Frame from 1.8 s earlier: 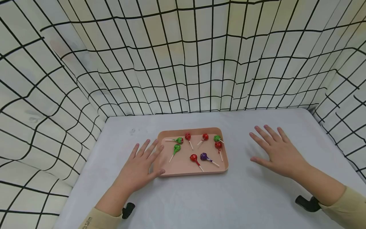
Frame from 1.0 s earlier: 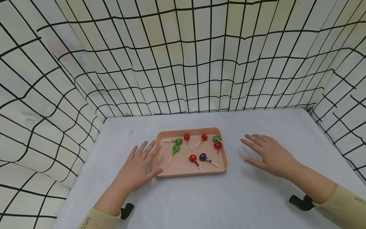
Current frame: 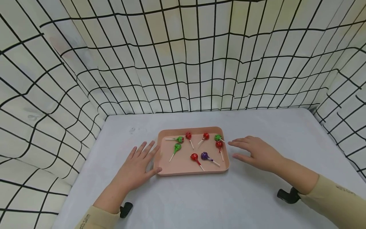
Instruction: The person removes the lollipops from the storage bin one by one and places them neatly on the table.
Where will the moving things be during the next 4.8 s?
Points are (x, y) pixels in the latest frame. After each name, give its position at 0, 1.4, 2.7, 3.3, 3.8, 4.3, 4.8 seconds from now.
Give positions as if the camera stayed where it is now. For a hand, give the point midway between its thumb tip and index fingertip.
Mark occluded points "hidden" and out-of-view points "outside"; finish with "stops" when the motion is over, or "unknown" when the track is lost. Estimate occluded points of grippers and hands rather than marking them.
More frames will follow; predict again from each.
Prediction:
purple lollipop: (206, 157) (206, 157) (206, 157) (206, 155) (207, 147) (216, 137) (231, 133)
right hand: (223, 151) (208, 147) (196, 158) (196, 155) (197, 147) (206, 138) (221, 133)

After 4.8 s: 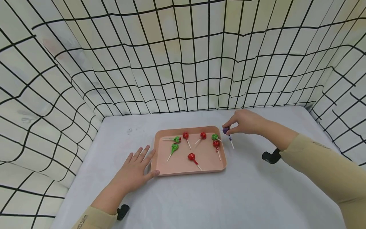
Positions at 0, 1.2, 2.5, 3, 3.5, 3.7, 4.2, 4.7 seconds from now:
purple lollipop: (227, 132) (232, 142) stops
right hand: (218, 132) (222, 139) (224, 140) (223, 138) (223, 136) (223, 135) (214, 132) (207, 134)

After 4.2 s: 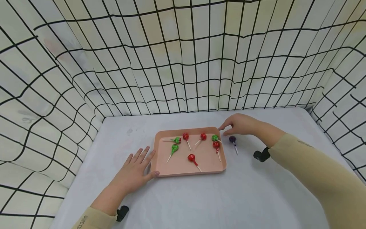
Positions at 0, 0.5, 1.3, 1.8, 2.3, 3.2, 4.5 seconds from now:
right hand: (214, 133) (207, 135) (206, 139) (205, 142) (205, 145) (200, 143) (203, 138)

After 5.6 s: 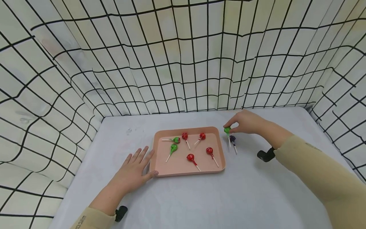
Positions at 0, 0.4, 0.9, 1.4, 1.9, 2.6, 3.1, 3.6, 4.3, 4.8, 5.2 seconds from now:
green lollipop: (228, 132) (241, 134) (242, 136) (239, 138) (238, 138) (240, 141) stops
right hand: (219, 131) (232, 133) (233, 136) (231, 137) (230, 137) (230, 135) (229, 134) (222, 133) (205, 139) (201, 143) (200, 150)

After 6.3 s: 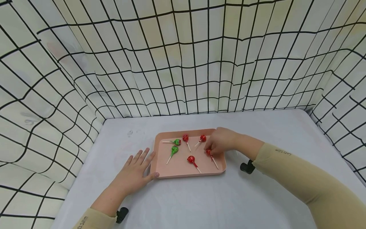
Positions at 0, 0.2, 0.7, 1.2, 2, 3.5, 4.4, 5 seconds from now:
red lollipop: (210, 154) (210, 151) (212, 144) (220, 138) (243, 139) (246, 140) stops
right hand: (200, 153) (200, 150) (202, 143) (211, 137) (233, 137) (236, 138) (234, 135) (224, 136)

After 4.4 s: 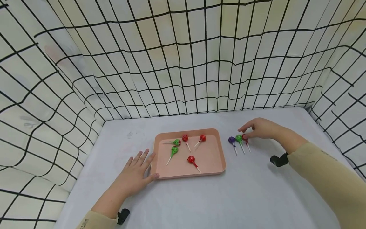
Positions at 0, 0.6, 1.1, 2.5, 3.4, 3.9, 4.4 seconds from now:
right hand: (233, 134) (224, 135) (210, 137) (186, 150) (182, 160) (183, 161) (180, 156)

